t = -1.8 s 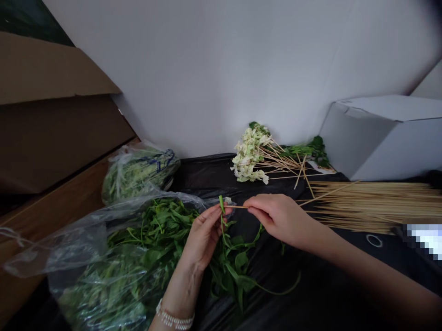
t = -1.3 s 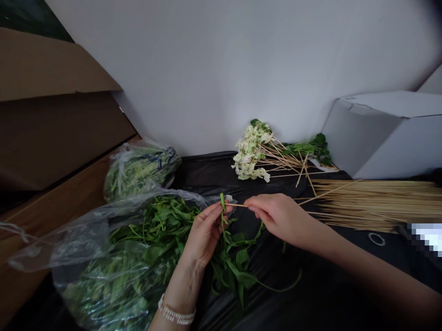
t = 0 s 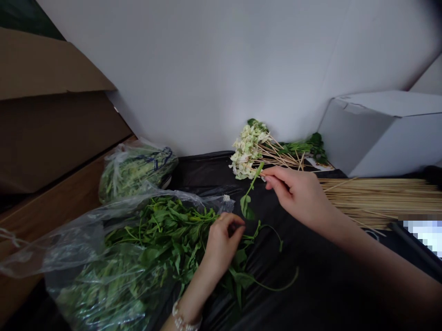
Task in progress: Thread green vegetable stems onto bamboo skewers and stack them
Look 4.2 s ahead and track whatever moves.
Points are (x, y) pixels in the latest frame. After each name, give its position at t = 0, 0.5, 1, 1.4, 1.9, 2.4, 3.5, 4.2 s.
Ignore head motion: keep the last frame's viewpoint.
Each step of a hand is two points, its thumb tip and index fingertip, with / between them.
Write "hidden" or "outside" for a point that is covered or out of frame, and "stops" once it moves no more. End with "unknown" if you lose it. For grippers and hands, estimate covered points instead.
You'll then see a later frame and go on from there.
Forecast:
bamboo skewer: (265, 176) (265, 177) (237, 204) (236, 204) (236, 206) (236, 209) (257, 181) (262, 176)
leafy green stem: (250, 188) (251, 188) (242, 215) (240, 215) (240, 216) (239, 217) (248, 194) (249, 188)
leafy green stem: hidden (238, 230) (226, 221) (224, 221) (224, 222) (224, 223) hidden hidden
leafy green stem: (266, 226) (266, 226) (266, 226) (266, 226) (266, 226) (266, 226) (266, 226) (244, 228)
left hand: (242, 227)/(244, 224) (237, 230)/(243, 226) (222, 208)/(222, 201) (223, 209)/(222, 202) (223, 209)/(221, 202) (223, 209)/(221, 205) (244, 221)/(241, 215) (236, 222)/(234, 210)
right hand: (269, 179)/(260, 182) (268, 180)/(259, 181) (253, 206)/(244, 210) (252, 207)/(242, 212) (251, 208)/(242, 212) (249, 210)/(241, 215) (262, 186)/(253, 186) (268, 180)/(258, 178)

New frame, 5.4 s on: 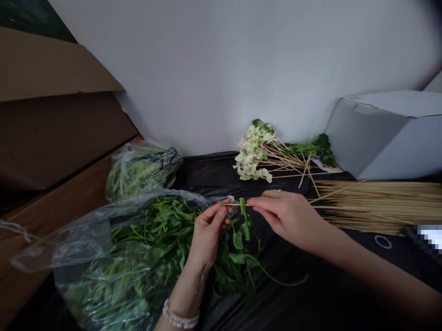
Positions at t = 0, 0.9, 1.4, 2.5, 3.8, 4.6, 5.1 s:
bamboo skewer: (242, 205) (243, 211) (272, 168) (245, 201) (243, 207) (255, 186) (256, 185)
leafy green stem: (229, 218) (234, 226) hidden hidden hidden hidden hidden
leafy green stem: hidden hidden (257, 245) (228, 220) (232, 224) hidden hidden
long curved green stem: (269, 276) (269, 276) (269, 276) (269, 276) (269, 276) (273, 268) (252, 232)
left hand: (229, 208)/(230, 203) (237, 214)/(239, 214) (256, 233)/(261, 233) (226, 208)/(224, 201) (232, 211)/(229, 209) (300, 292)/(296, 280) (259, 228)/(259, 219)
right hand: (258, 208)/(249, 211) (252, 214)/(242, 217) (281, 173)/(269, 168) (259, 203)/(247, 202) (256, 210)/(245, 213) (266, 190)/(256, 187) (268, 189)/(258, 185)

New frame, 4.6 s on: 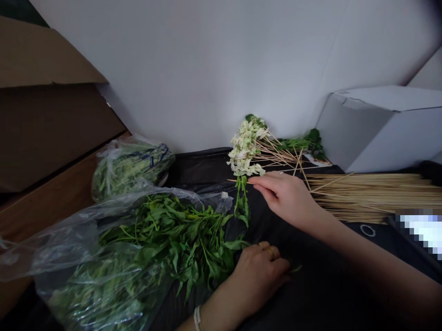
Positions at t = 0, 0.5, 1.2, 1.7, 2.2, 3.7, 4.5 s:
bamboo skewer: (248, 182) (249, 180) (235, 199) (236, 200) (236, 203) (262, 166) (236, 203)
long curved green stem: (266, 261) (244, 228) (216, 219) (217, 221) (222, 223) hidden hidden
leafy green stem: hidden hidden hidden hidden hidden (229, 224) (217, 220)
left hand: (292, 283)/(288, 271) (252, 224)/(252, 215) (217, 204)/(217, 198) (218, 205)/(217, 200) (224, 207)/(223, 205) (228, 214)/(228, 207) (217, 204)/(214, 197)
right hand: (259, 186)/(249, 183) (260, 184)/(250, 181) (251, 201)/(238, 199) (251, 202)/(238, 201) (249, 206)/(237, 207) (269, 170)/(260, 168) (247, 206)/(237, 205)

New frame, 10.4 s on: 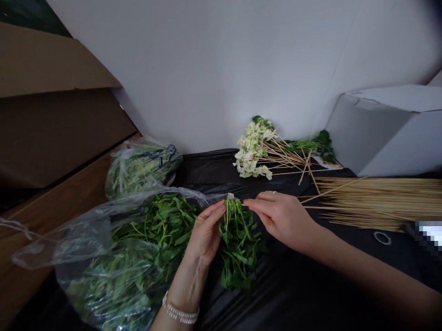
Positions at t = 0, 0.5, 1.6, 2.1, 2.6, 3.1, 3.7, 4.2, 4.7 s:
bamboo skewer: (244, 205) (244, 204) (275, 160) (248, 198) (244, 202) (245, 202) (245, 202) (245, 204) (245, 208)
leafy green stem: hidden hidden (247, 227) (221, 213) (224, 216) (226, 215) (225, 215) (227, 215) (228, 218)
left hand: (228, 207)/(225, 202) (229, 206)/(228, 202) (246, 218)/(247, 216) (219, 204)/(216, 198) (223, 206)/(217, 202) (225, 207)/(222, 201) (223, 205)/(219, 199) (225, 206)/(221, 200) (229, 207)/(230, 204)
right hand: (254, 207)/(243, 206) (255, 203)/(244, 204) (284, 168)/(272, 161) (266, 200)/(249, 197) (261, 205)/(245, 202) (259, 206)/(243, 203) (260, 205)/(243, 202) (259, 206)/(243, 204) (255, 210)/(243, 213)

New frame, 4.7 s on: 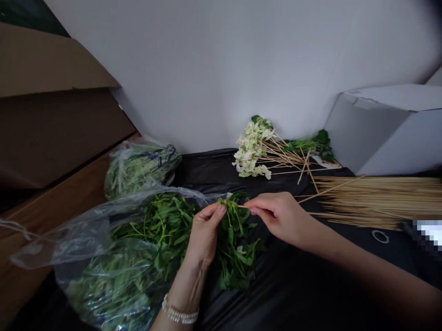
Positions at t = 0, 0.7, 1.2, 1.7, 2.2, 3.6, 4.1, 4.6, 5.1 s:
bamboo skewer: (244, 207) (242, 209) (276, 159) (270, 168) (246, 195) (242, 203) (261, 175) (248, 195) (243, 201)
leafy green stem with pale end: hidden hidden (233, 226) (235, 225) (217, 207) (222, 210) (238, 184) (222, 199) (219, 205)
left hand: (228, 206)/(229, 203) (232, 209)/(232, 206) (235, 216)/(238, 215) (237, 223)/(240, 225) (218, 202)/(215, 195) (225, 206)/(220, 199) (210, 199)/(221, 198) (229, 207)/(225, 200) (216, 210)/(227, 212)
right hand: (254, 209)/(242, 212) (250, 210)/(241, 214) (287, 167)/(273, 158) (279, 174)/(264, 167) (262, 199)/(246, 195) (256, 207)/(239, 205) (268, 181)/(259, 177) (258, 197)/(246, 195) (254, 202)/(241, 200)

